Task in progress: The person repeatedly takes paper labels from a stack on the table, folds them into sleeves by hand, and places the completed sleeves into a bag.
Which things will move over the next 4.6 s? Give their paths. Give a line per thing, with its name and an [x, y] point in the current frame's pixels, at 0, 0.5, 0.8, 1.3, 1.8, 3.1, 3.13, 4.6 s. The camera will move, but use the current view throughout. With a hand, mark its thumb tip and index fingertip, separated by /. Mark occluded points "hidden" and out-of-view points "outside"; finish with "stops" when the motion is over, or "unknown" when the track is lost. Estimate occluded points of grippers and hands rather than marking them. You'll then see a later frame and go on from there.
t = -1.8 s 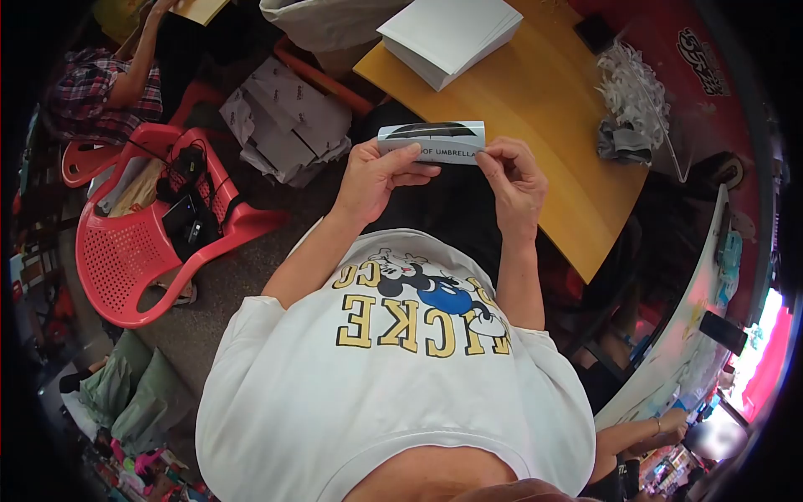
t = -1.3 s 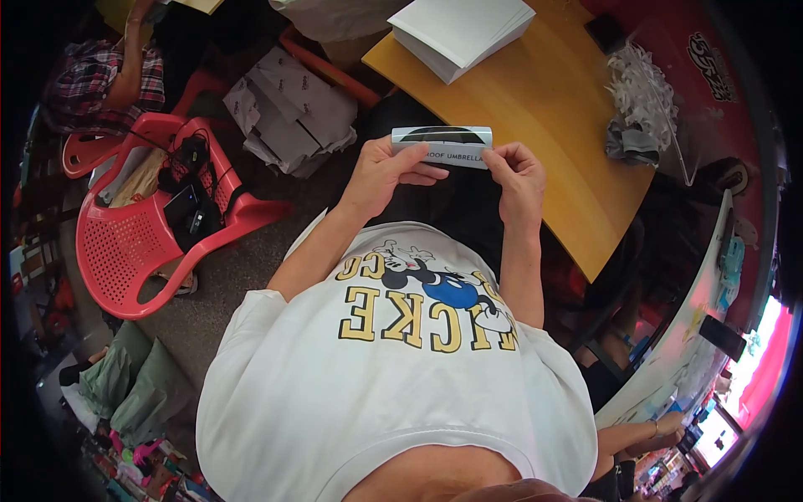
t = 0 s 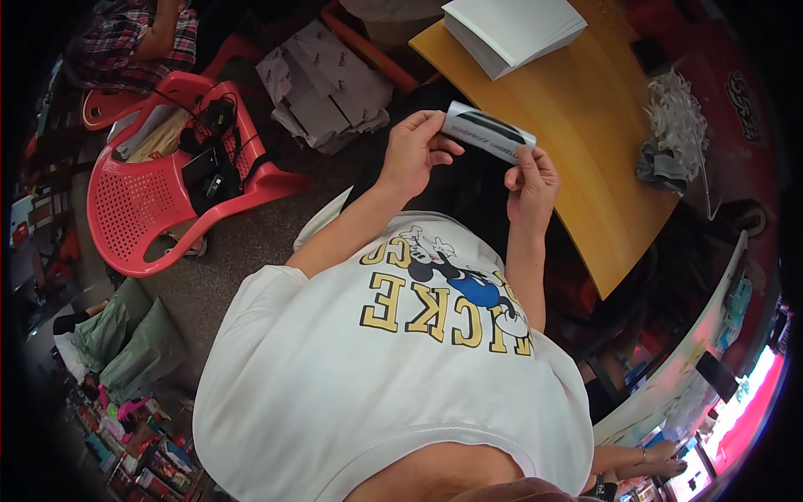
printed paper umbrella label: [488, 133] [483, 136] [476, 137] outside outside hidden hidden hidden
printed paper umbrella label: [514, 23] [514, 23] [514, 23] [514, 23] [514, 23] [452, 150] [454, 153] [479, 152]
left hand: [439, 114]/[449, 121] [438, 117]/[440, 119] [427, 118]/[428, 121] outside [439, 177]/[425, 122] [426, 148]/[449, 118] [427, 151]/[452, 128] [470, 169]/[475, 163]
right hand: [526, 148]/[520, 145] [522, 150]/[513, 149] [525, 149]/[509, 147] [537, 177]/[524, 169] [525, 98]/[543, 69] [518, 186]/[517, 182] [522, 183]/[520, 179] [529, 167]/[536, 173]

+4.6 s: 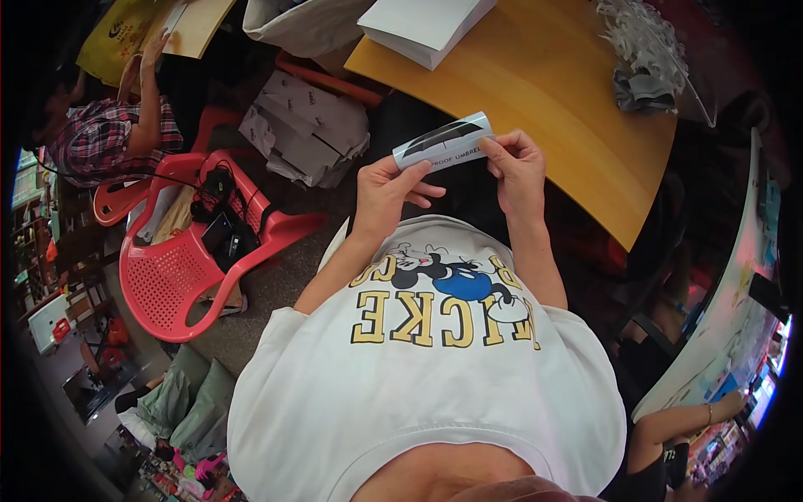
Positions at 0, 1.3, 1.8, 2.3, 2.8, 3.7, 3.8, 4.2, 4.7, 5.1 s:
printed paper umbrella label: [443, 143] [430, 147] [432, 149] [432, 150] [430, 141] [402, 133] [396, 132] [390, 134] [400, 141] [404, 147]
left hand: [425, 165]/[432, 157] [399, 151]/[414, 146] [401, 151]/[417, 147] [410, 160]/[423, 155] [403, 162]/[412, 149] [382, 154]/[390, 139] [378, 155]/[386, 141] [376, 160]/[377, 145] [384, 170]/[381, 153] [388, 175]/[384, 158]
right hand: [484, 141]/[494, 145] [467, 142]/[473, 147] [468, 144]/[458, 144] [466, 143]/[457, 142] [463, 150]/[465, 143] [442, 141]/[438, 137] [435, 141]/[434, 137] [433, 142]/[431, 135] [452, 135]/[451, 130] [445, 153]/[448, 152]

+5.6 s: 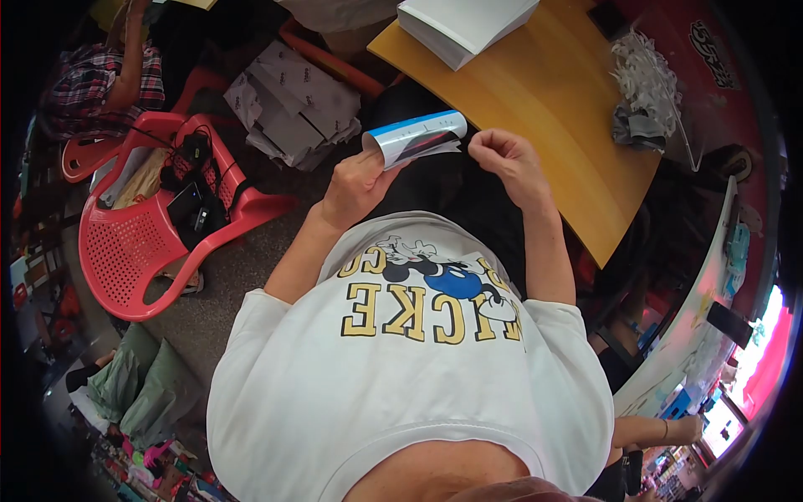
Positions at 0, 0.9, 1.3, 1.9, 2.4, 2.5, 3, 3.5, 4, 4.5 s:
printed paper umbrella label: [415, 139] [430, 142] [422, 144] [435, 122] [435, 132] [433, 132] [436, 130] [434, 146] [421, 214] outside
left hand: [402, 165]/[405, 145] [417, 164]/[421, 149] [393, 149]/[406, 144] [406, 123]/[421, 121] [410, 127]/[423, 127] [409, 128]/[422, 128] [441, 141]/[421, 131] [400, 148]/[410, 148] [376, 222]/[373, 230] outside
right hand: [468, 152]/[466, 157] [530, 215]/[536, 212] [682, 90]/[686, 89] [480, 136]/[487, 132] [487, 134]/[492, 137] [484, 136]/[484, 135] [460, 141]/[458, 137] [473, 149]/[463, 158] [464, 202]/[462, 210] [499, 190]/[484, 192]

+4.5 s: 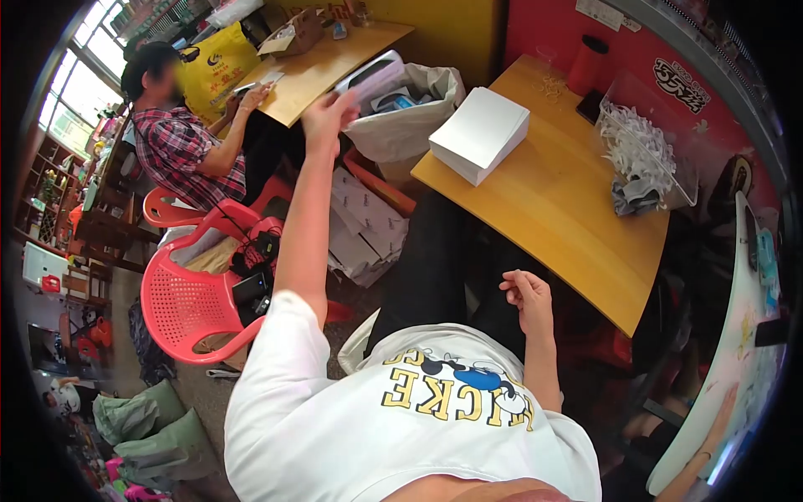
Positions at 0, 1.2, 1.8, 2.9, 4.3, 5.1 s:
printed paper umbrella label: [479, 127] [479, 127] [479, 127] [479, 127] [483, 262] [505, 243]
left hand: [351, 92]/[350, 98] [232, 454]/[226, 460] [417, 281]/[411, 264] [473, 300]/[472, 298] [465, 255]/[485, 236] [472, 240]/[479, 235]
right hand: [517, 273]/[505, 277] [518, 276]/[514, 271] [490, 299]/[497, 283] [520, 255]/[518, 247] [530, 259]/[529, 254] [542, 235]/[546, 233]

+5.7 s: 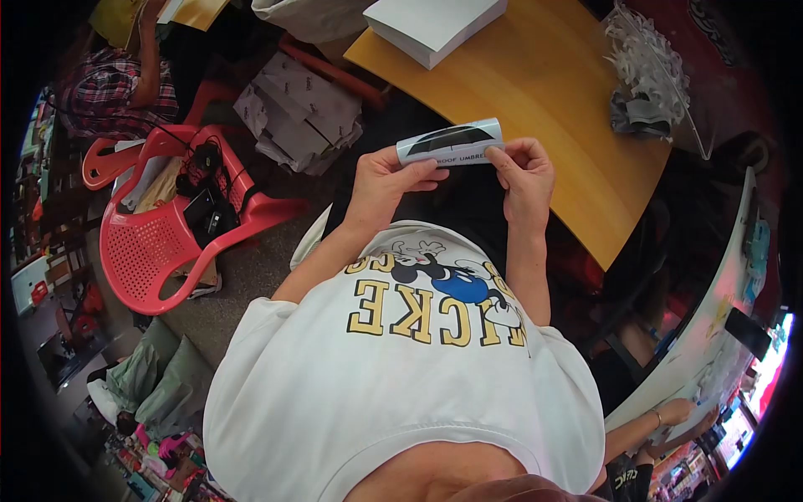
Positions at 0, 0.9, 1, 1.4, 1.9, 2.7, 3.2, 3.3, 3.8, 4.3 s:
printed paper umbrella label: [450, 144] [450, 155] [450, 154] [446, 154] [444, 151] [424, 141] [414, 132] stops
left hand: [430, 162]/[437, 150] [420, 161]/[433, 158] [418, 160]/[433, 157] [415, 158]/[428, 155] [413, 155]/[428, 151] [409, 159]/[418, 147] [408, 154]/[415, 142] [405, 152]/[413, 140] [399, 154]/[405, 139] [401, 150]/[405, 140]
right hand: [493, 150]/[501, 147] [482, 157]/[489, 154] [481, 156]/[488, 155] [474, 151]/[480, 152] [472, 148]/[477, 149] [470, 160]/[471, 152] [463, 152]/[470, 150] [463, 149]/[470, 147] [456, 144]/[459, 144] [457, 144]/[458, 140]

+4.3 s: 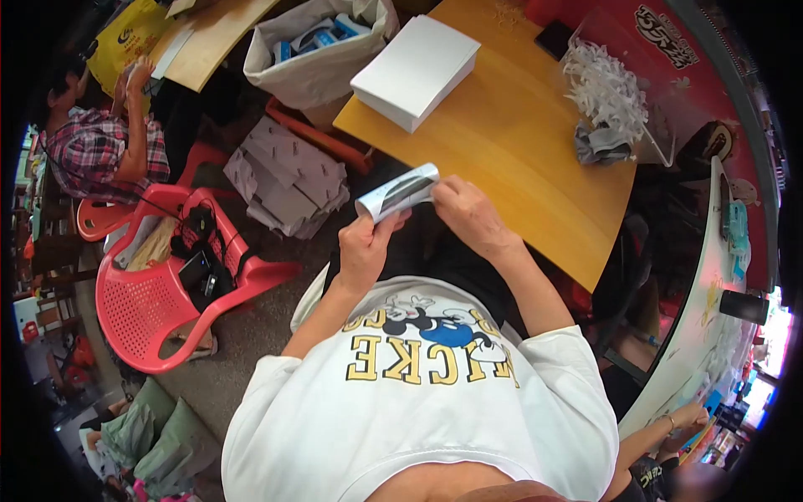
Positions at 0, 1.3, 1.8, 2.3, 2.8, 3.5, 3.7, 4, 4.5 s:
left hand: [394, 211]/[397, 202] [386, 228]/[386, 214] [391, 229]/[393, 215] [385, 229]/[388, 213] [385, 226]/[387, 212] [375, 212]/[387, 203] [377, 200]/[388, 193] [386, 196]/[397, 190] [384, 202]/[395, 195]
right hand: [442, 201]/[443, 197] [451, 202]/[452, 206] [439, 208]/[440, 210] [444, 206]/[444, 206] [418, 239]/[416, 235] [643, 84]/[650, 76] [503, 164]/[499, 156] [448, 198]/[454, 192] [455, 189]/[459, 186]

